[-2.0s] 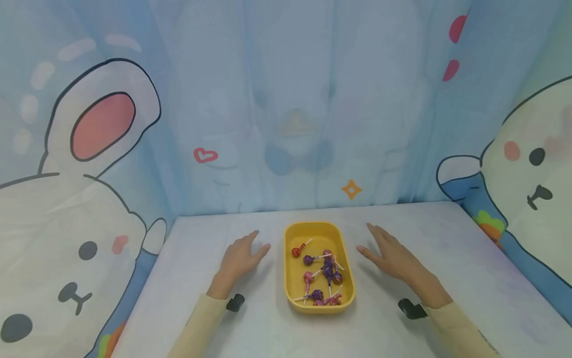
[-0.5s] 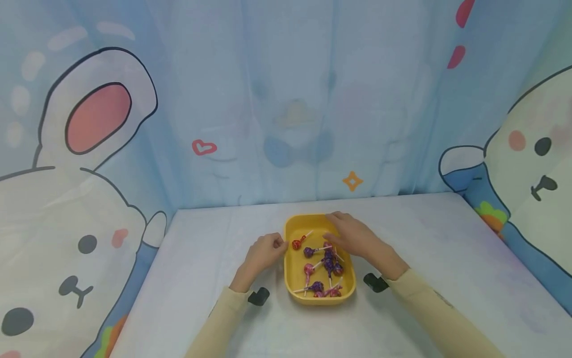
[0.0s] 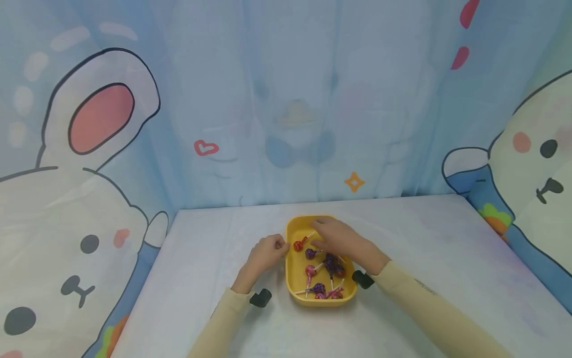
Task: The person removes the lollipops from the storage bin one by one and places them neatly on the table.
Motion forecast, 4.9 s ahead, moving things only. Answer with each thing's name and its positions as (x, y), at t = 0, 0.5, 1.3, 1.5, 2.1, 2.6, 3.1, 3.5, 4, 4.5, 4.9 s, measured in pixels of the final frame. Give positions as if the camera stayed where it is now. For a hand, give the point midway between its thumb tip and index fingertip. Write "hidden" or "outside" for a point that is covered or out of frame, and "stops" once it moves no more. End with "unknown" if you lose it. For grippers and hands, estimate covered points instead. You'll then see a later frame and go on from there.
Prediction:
red lollipop: (300, 244) (300, 244) (298, 245) (297, 245) (298, 244) (301, 243) (306, 238) (314, 230) (323, 227) (337, 217) (350, 215)
right hand: (326, 232) (319, 239) (315, 245) (314, 245) (316, 243) (319, 243) (323, 240) (329, 235) (338, 231) (350, 222) (363, 221)

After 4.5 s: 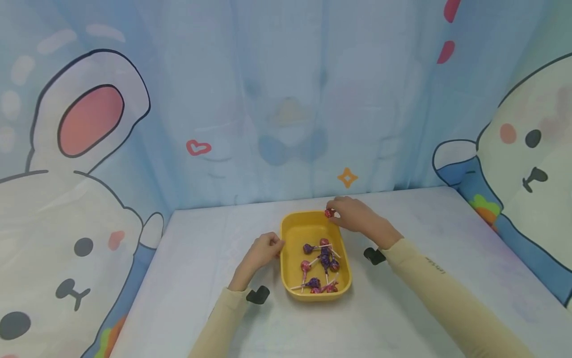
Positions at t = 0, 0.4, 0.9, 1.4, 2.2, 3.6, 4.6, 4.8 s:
red lollipop: (330, 213) (343, 210) (346, 223) (346, 228) stops
right hand: (343, 217) (356, 216) (359, 226) (360, 231) (358, 223) (345, 212) (322, 226) (320, 232)

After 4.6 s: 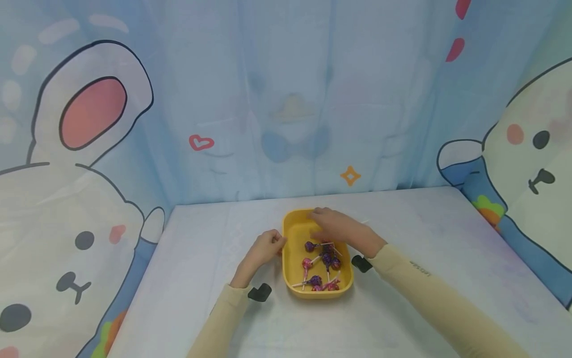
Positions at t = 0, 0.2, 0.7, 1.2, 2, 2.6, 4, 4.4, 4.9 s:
purple lollipop: (312, 247) (312, 247) (312, 247) (309, 246) (309, 246) (312, 240) (325, 228) (335, 222) (347, 221)
right hand: (324, 224) (322, 230) (324, 245) (325, 248) (324, 246) (325, 242) (339, 231) (347, 226) (359, 226)

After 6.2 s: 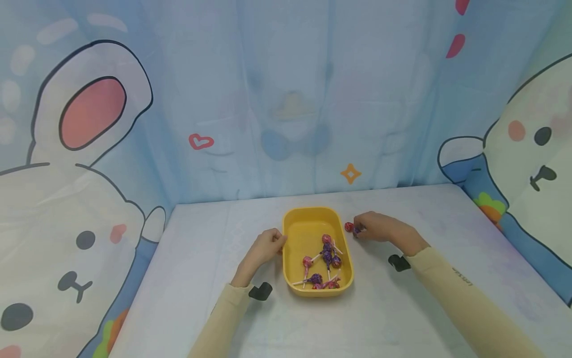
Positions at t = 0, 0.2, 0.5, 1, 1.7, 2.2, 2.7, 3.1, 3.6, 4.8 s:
right hand: (369, 234) (369, 235) (368, 236) (368, 235) (367, 232) (365, 227) (355, 221) (342, 223) (326, 238) (321, 258)

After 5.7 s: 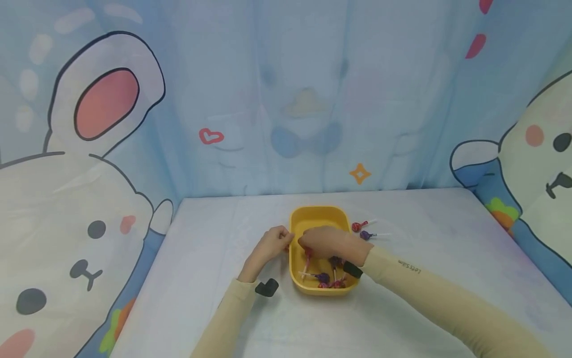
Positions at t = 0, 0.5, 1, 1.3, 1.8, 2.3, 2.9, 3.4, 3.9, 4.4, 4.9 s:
pink lollipop: (308, 256) (311, 246) (318, 238) (323, 230) (334, 219) (350, 215) (367, 219) (379, 222) (381, 225) stops
right hand: (325, 251) (327, 243) (334, 236) (339, 230) (348, 221) (363, 216) (383, 220) (392, 225) (396, 227) (395, 229) (395, 224)

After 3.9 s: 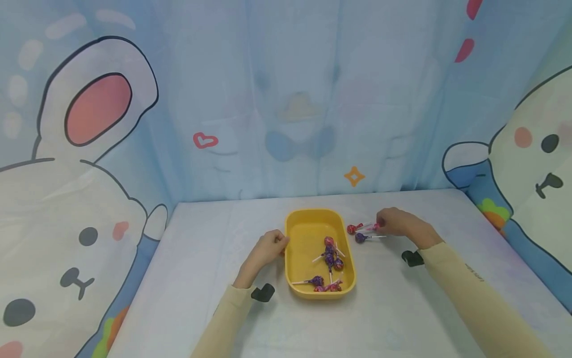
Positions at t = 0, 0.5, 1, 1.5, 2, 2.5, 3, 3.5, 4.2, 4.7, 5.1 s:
right hand: (391, 229) (390, 230) (389, 225) (385, 221) (376, 217) (367, 216) (355, 215) (341, 220) (337, 236) stops

